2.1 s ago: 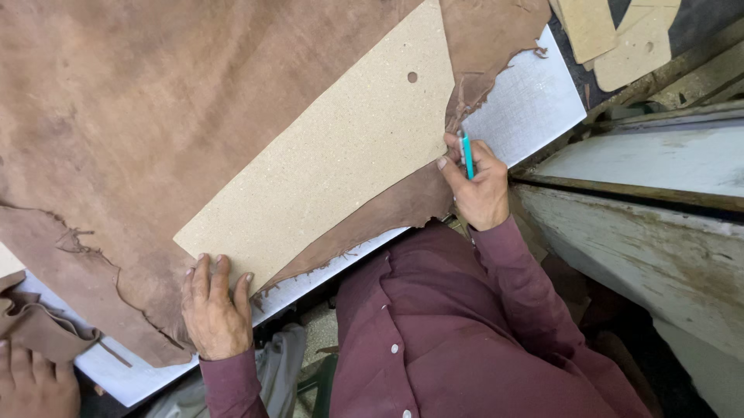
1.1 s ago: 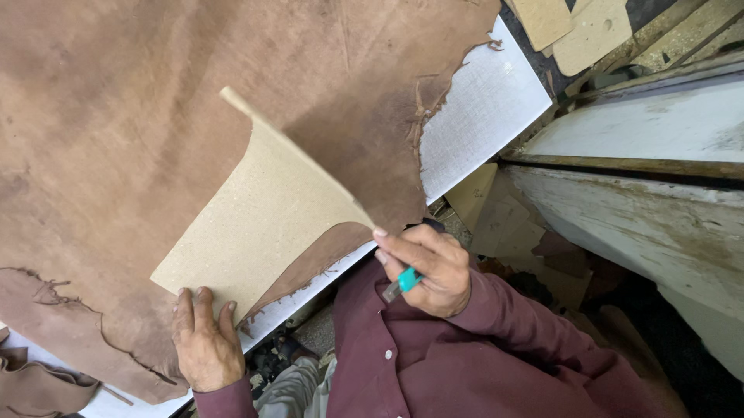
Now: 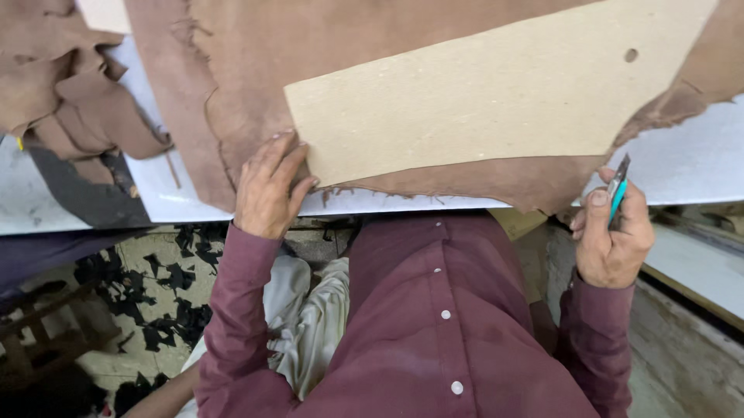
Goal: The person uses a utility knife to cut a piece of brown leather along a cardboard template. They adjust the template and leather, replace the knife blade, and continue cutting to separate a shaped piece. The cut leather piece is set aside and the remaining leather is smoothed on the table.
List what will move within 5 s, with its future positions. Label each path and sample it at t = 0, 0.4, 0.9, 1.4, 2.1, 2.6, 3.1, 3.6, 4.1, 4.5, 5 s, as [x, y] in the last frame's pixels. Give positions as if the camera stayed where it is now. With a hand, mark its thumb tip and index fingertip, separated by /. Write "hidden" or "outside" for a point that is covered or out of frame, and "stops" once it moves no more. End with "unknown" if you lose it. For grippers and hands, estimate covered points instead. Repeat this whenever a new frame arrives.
teal utility knife: [617, 194] [460, 184] [378, 185] [489, 169] [703, 166] [690, 170] [675, 32] [637, 88] [615, 144] [622, 122] [592, 157]
left hand: [308, 180]/[301, 146] [317, 167]/[317, 139] [347, 147]/[394, 94] [330, 165]/[374, 108] [422, 129]/[506, 105] [509, 105]/[545, 72] [551, 112]/[632, 19] [553, 113]/[630, 20] [555, 127]/[641, 14] [557, 129]/[647, 16] [556, 130]/[645, 18]
right hand: [596, 193]/[597, 180] [457, 190]/[462, 172] [358, 201]/[339, 179] [458, 186]/[436, 161] [657, 165]/[642, 148] [671, 158]/[696, 141] [670, 32]/[691, 15] [627, 111]/[650, 74] [607, 135]/[630, 127] [610, 125]/[637, 112] [579, 160]/[597, 146]

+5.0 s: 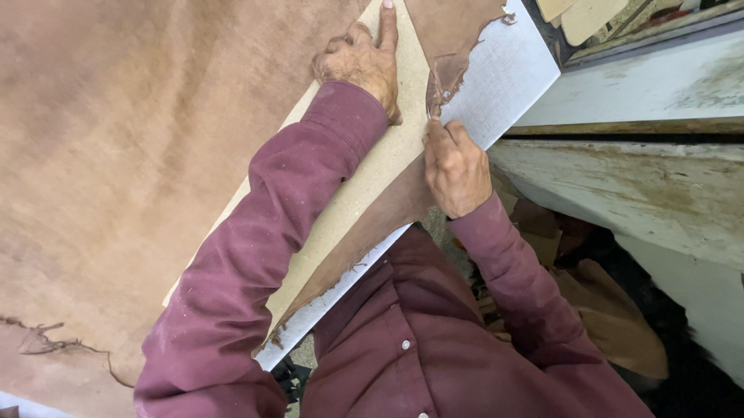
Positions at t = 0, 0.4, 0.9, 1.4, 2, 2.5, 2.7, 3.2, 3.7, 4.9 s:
teal utility knife: [437, 130] [489, 168] [472, 189] [374, 247] [289, 317] [226, 332] [197, 309] [200, 295] [228, 297] [234, 294]
left hand: [398, 127]/[382, 7] [397, 121]/outside [386, 147]/[364, 68] [347, 254]/[343, 246] [265, 351]/[270, 336] [181, 402]/[176, 392] outside [14, 332]/outside outside outside
right hand: [432, 139]/[434, 120] [480, 172]/[476, 154] [485, 187]/[473, 154] [382, 244]/[351, 223] [289, 319]/[271, 299] [231, 335]/[225, 323] [184, 313]/[210, 311] [176, 299]/[216, 290] [201, 295]/[238, 287] [207, 293]/[243, 283]

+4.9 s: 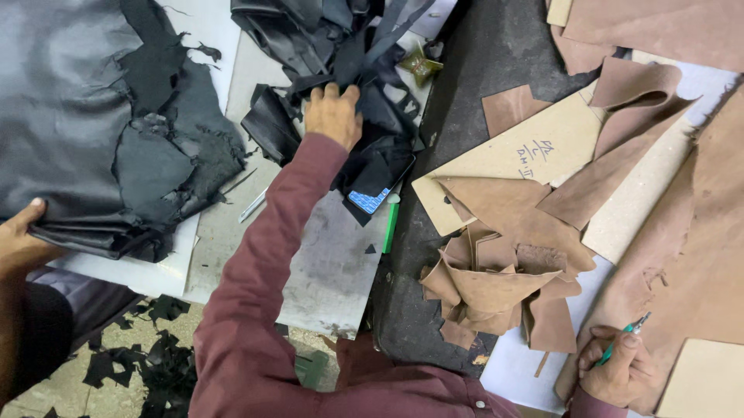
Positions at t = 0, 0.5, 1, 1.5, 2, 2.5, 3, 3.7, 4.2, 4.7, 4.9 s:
teal utility knife: [617, 345] [616, 343] [609, 346] [616, 335] [623, 332] [628, 328] [624, 332] [621, 335] [605, 324] [576, 292] [585, 338]
small yellow cardboard box: hidden hidden [424, 8] [410, 34] [428, 15] [432, 21] [432, 21] [432, 21] [432, 21] hidden hidden
right hand: [636, 335]/[597, 334] [632, 335]/[592, 335] [626, 338]/[589, 337] [631, 328]/[591, 329] [639, 327]/[599, 326] [643, 320]/[604, 325] [641, 326]/[601, 327] [637, 330]/[597, 330] [615, 323]/[583, 320] [573, 308]/[556, 305] [585, 349]/[582, 331]

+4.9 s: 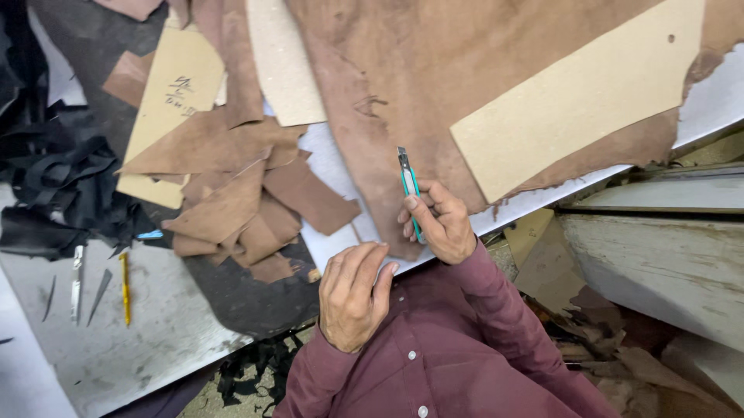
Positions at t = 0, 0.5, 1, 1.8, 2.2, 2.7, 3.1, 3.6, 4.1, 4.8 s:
long cardboard template with a hole: [587, 102] [587, 102] [566, 104] [580, 95] stops
teal utility knife: [410, 192] [590, 179] [598, 195] [507, 106] [523, 113] [437, 201] [408, 207] [430, 170] [484, 161] [484, 107]
large brown leather hide: [488, 58] [488, 58] [438, 71] [444, 11] stops
left hand: [393, 264]/[384, 244] [478, 195]/[463, 167] [317, 63]/[253, 35] [522, 174]/[498, 143] [520, 159]/[496, 140] [426, 187]/[422, 183] [393, 194]/[387, 192] [381, 189]/[373, 188] [390, 212]/[380, 203] [486, 179]/[463, 146]
right hand: [414, 200]/[408, 188] [573, 182]/[578, 173] [579, 195]/[583, 188] [517, 113]/[511, 97] [524, 119]/[514, 99] [446, 191]/[435, 170] [413, 195]/[403, 180] [427, 167]/[424, 157] [482, 164]/[483, 147] [477, 127]/[458, 119]

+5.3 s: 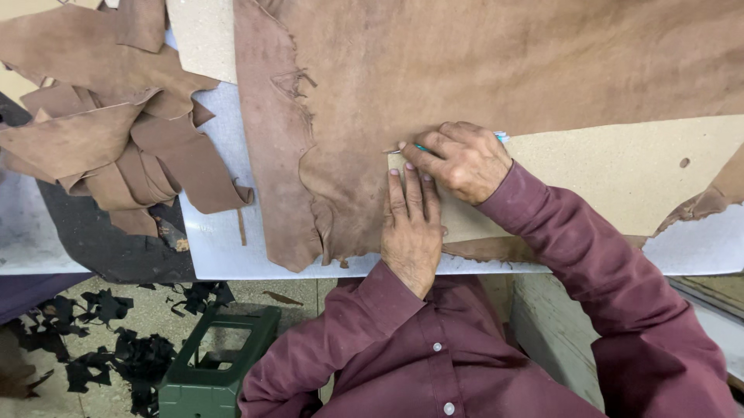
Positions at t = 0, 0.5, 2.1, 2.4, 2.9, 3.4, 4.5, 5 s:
teal utility knife: [444, 144] [449, 156] hidden [645, 192] [521, 199] [453, 170] stops
green blade case: hidden hidden [10, 356] [10, 356] [10, 356] [74, 269] [607, 262] [602, 271]
small green cap: hidden hidden hidden hidden hidden hidden [390, 261] [412, 263]
dark snap-off blade: hidden hidden hidden hidden hidden hidden [499, 217] [475, 217]
left hand: [440, 224]/[423, 175] [418, 234]/[397, 184] [423, 203]/[405, 150] [444, 185]/[427, 138] [241, 205]/[220, 191] [140, 215]/[123, 210] [391, 266]/[400, 257] [414, 237]/[426, 245]
right hand: [426, 163]/[404, 144] [417, 181]/[405, 150] unknown

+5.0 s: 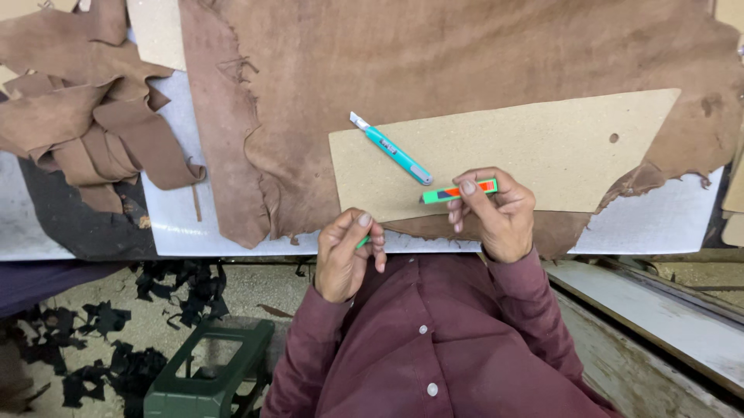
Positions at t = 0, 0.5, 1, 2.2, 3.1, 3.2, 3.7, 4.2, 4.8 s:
green blade case: [460, 192] [427, 192] [392, 210] [384, 212] [379, 196] [380, 195] [382, 191] [380, 202] [389, 200]
small green cap: [363, 243] [360, 223] hidden [294, 225] hidden hidden hidden hidden hidden
dark snap-off blade: [426, 200] [402, 200] [401, 186] [354, 195] [345, 193] [347, 193] [349, 191] [357, 197] [296, 180]
left hand: [364, 216]/[377, 225] [387, 205]/[387, 201] [390, 188]/[395, 186] [318, 198]/[318, 198] [306, 196]/[311, 197] [307, 195]/[313, 196] [310, 192]/[315, 195] [326, 195]/[331, 197] [270, 189]/[273, 190]
right hand: [472, 183]/[463, 182] [452, 183]/[441, 181] [444, 173]/[437, 167] [424, 195]/[414, 189] [415, 193]/[405, 185] [415, 192]/[405, 183] [416, 190]/[408, 183] [412, 195]/[405, 187] [430, 190]/[419, 183]

